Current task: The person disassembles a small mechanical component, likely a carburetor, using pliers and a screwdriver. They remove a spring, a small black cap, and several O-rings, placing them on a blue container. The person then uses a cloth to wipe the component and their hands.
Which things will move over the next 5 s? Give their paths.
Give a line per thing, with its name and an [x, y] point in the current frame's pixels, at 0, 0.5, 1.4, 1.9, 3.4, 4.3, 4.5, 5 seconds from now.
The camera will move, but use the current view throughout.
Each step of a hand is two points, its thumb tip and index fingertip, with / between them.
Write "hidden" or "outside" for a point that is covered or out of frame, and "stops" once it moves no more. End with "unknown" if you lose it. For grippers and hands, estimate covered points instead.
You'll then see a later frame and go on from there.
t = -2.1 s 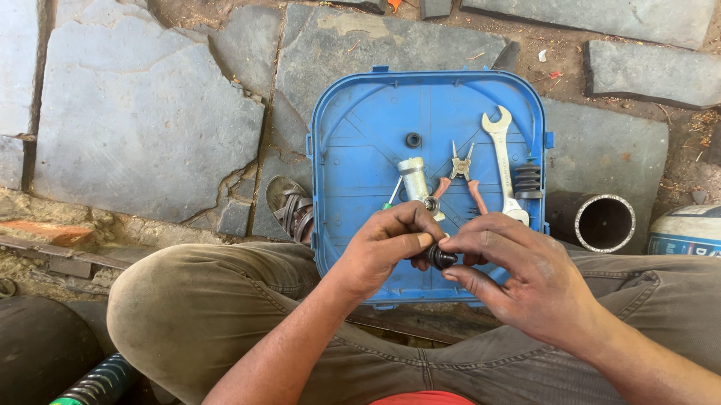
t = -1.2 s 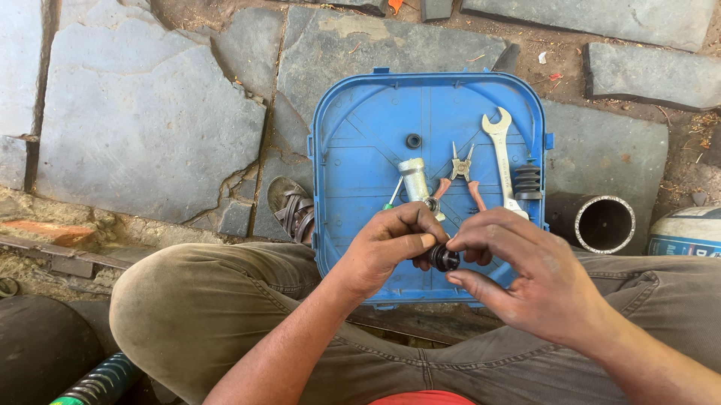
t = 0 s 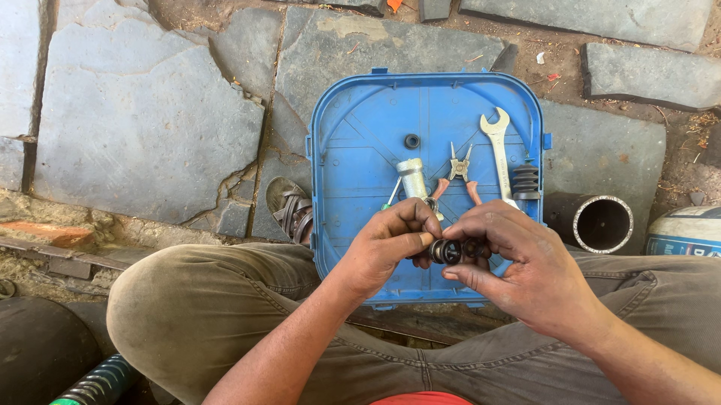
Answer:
black metal piston: [439, 251] [422, 233] [385, 210] [388, 216] [432, 235] [418, 252] [417, 257] [420, 266]
black coil spring: [475, 249] [473, 225] [447, 242] stops
black rubber cup seal: [451, 252] [469, 226] [456, 205] [446, 208] stops
thin metal washer: hidden hidden hidden hidden [438, 235] [424, 252] [421, 257] hidden
left hand: [427, 236]/[434, 234] [411, 217]/[418, 217] [375, 196]/[385, 191] [381, 200]/[391, 196] [420, 226]/[428, 202] [417, 219]/[431, 207] [424, 218]/[436, 205] [435, 224]/[443, 210]
right hand: [452, 276]/[450, 235] [470, 249]/[470, 210] [468, 221]/[458, 200] [464, 208]/[451, 195] [439, 253]/[434, 218] [462, 238]/[451, 228] [455, 248]/[444, 234] [442, 262]/[442, 243]

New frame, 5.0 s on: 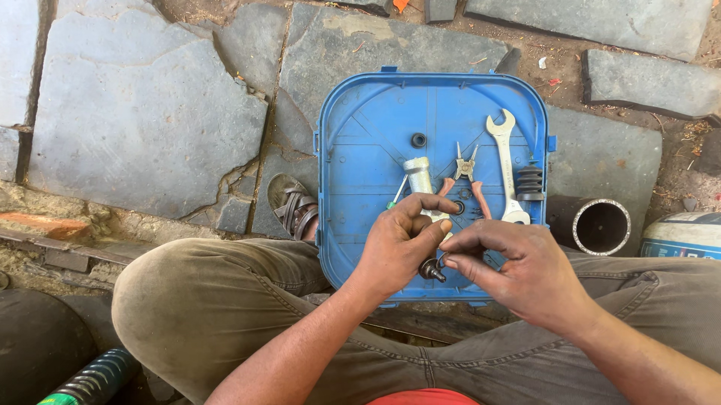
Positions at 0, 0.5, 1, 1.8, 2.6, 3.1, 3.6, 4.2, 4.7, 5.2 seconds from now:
black metal piston: [429, 268] [429, 268] [434, 267] [436, 268] [432, 245] [434, 244] [403, 222] [403, 211] [443, 225] [437, 200]
thin metal washer: hidden hidden hidden hidden [443, 251] [450, 243] [491, 193] [437, 170] stops
left hand: [446, 226]/[452, 211] [445, 225]/[452, 213] [449, 228]/[454, 215] [447, 229]/[453, 216] [433, 212]/[445, 211] [432, 211]/[444, 216] [396, 187]/[413, 193] [396, 190]/[411, 190] [434, 214]/[443, 212] [407, 199]/[421, 173]
right hand: [453, 265]/[453, 246] [457, 256]/[457, 243] [452, 259]/[454, 245] [455, 262]/[452, 246] [451, 262]/[452, 235] [461, 245]/[455, 234] [500, 193]/[500, 179] [498, 192]/[502, 171] [459, 233]/[456, 211] [475, 219]/[469, 211]

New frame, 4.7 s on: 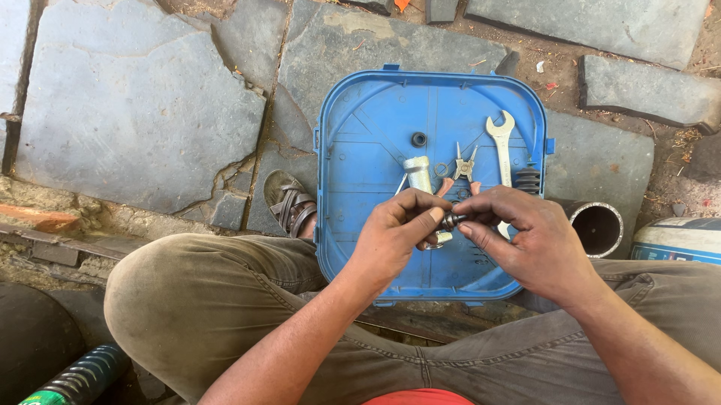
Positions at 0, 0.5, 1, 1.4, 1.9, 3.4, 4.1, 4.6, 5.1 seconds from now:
black metal piston: [445, 222] [440, 197] [444, 203] [448, 210] [448, 214] [445, 224] [401, 193] [386, 186] [388, 191]
left hand: [437, 210]/[445, 209] [411, 195]/[426, 169] [425, 197]/[443, 177] [434, 208]/[451, 181] [436, 214]/[451, 187] [456, 244]/[471, 200] [396, 179]/[403, 165] [384, 167]/[398, 159] [389, 171]/[400, 165]
right hand: [462, 230]/[460, 208] [477, 217]/[471, 209] [465, 236]/[443, 211] [465, 237]/[448, 212] [463, 240]/[449, 216] [456, 248]/[453, 226] [530, 163]/[533, 144] [470, 187]/[486, 186] [466, 191]/[483, 189]

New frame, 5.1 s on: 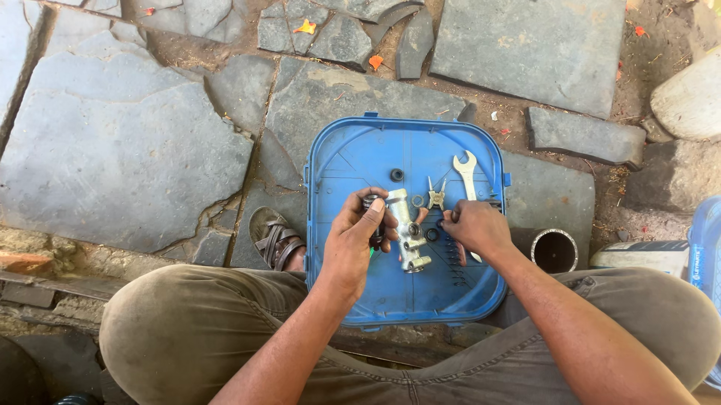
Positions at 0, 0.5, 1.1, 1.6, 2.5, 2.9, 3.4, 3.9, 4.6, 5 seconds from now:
black metal piston: [375, 222] [385, 225] [387, 224] [399, 233] [387, 226] [388, 225] [382, 226] [398, 229] stops
orange-handled circlip pliers: [436, 206] [442, 209] [453, 191] [423, 220] [477, 214] [461, 224] [467, 223] [482, 231] [474, 245] [476, 245]
left hand: [377, 203]/[386, 198] [389, 209]/[395, 202] [392, 210]/[395, 203] [418, 228]/[416, 219] [413, 220]/[412, 214] [415, 223]/[412, 217] [382, 198]/[397, 203] [386, 200]/[414, 215] [390, 210]/[410, 227] [391, 207]/[415, 224]
right hand: [444, 224]/[459, 221] [438, 219]/[454, 215] [462, 217]/[470, 203] [443, 238]/[441, 201] [480, 203]/[443, 197] [460, 215]/[427, 220] [462, 216]/[434, 218] [454, 234]/[442, 217] [438, 248]/[432, 223] [437, 249]/[432, 223]

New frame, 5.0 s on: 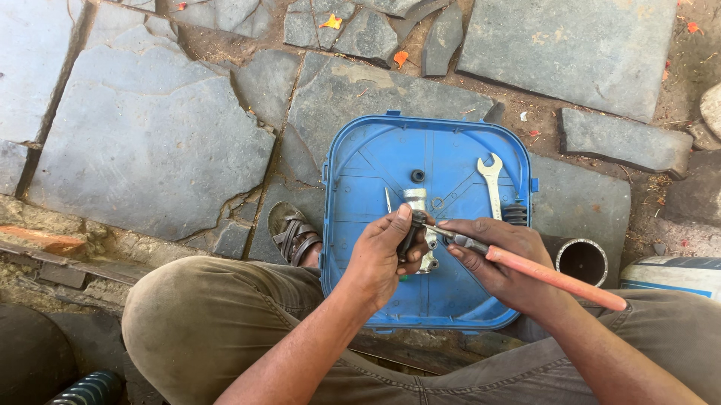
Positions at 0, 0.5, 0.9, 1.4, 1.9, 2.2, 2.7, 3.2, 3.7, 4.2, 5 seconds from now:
black metal piston: [411, 234] [410, 234] [408, 236] [406, 240] [406, 239] [406, 238] [389, 213] [370, 207] [374, 210] [380, 209] [379, 213]
orange-handled circlip pliers: [488, 251] [472, 249] [464, 247] [462, 244] [462, 248] [458, 242] [482, 210] [446, 238] [433, 246] [419, 253] [419, 253]
green-handled screwdriver: [389, 204] [389, 204] [389, 204] [389, 204] [389, 204] [389, 204] [389, 204] [389, 204] [389, 204] [405, 209] [431, 219]
left hand: [403, 207]/[427, 225] [402, 207]/[426, 224] [401, 207]/[424, 225] [404, 213]/[421, 232] [405, 213]/[421, 232] [403, 213]/[416, 233] [381, 192]/[404, 202] [355, 182]/[383, 188] [360, 183]/[386, 190] [369, 184]/[394, 191] [365, 185]/[393, 197]
right hand: [448, 253]/[444, 225] [450, 249]/[446, 223] [446, 251]/[443, 221] [444, 251]/[439, 229] [443, 256]/[438, 227] [437, 254]/[434, 229] [464, 219]/[456, 189] [462, 236]/[455, 220] [451, 237]/[453, 223] [402, 283]/[378, 256] [434, 230]/[433, 205]

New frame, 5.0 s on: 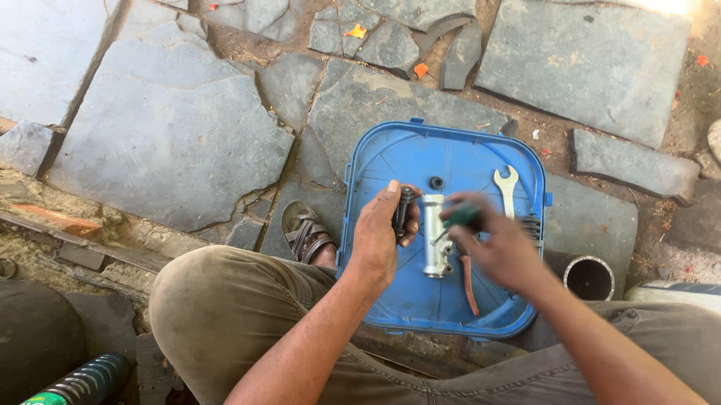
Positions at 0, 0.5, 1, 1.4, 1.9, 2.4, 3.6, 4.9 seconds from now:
green-handled screwdriver: [454, 222] [499, 205] [497, 204] [486, 219] [490, 216] [492, 222] [488, 218] [463, 239]
left hand: [391, 185]/[417, 198] [395, 186]/[424, 203] [389, 185]/[419, 200] [386, 184]/[416, 200] [386, 185]/[416, 200] [389, 185]/[420, 202] [387, 186]/[416, 202] [380, 187]/[400, 207]
right hand: [455, 234]/[455, 209] [537, 205]/[519, 188] [532, 210]/[514, 190] [502, 242]/[496, 214] [505, 238]/[501, 211] [513, 246]/[507, 218] [512, 241]/[502, 213] [476, 265]/[467, 241]

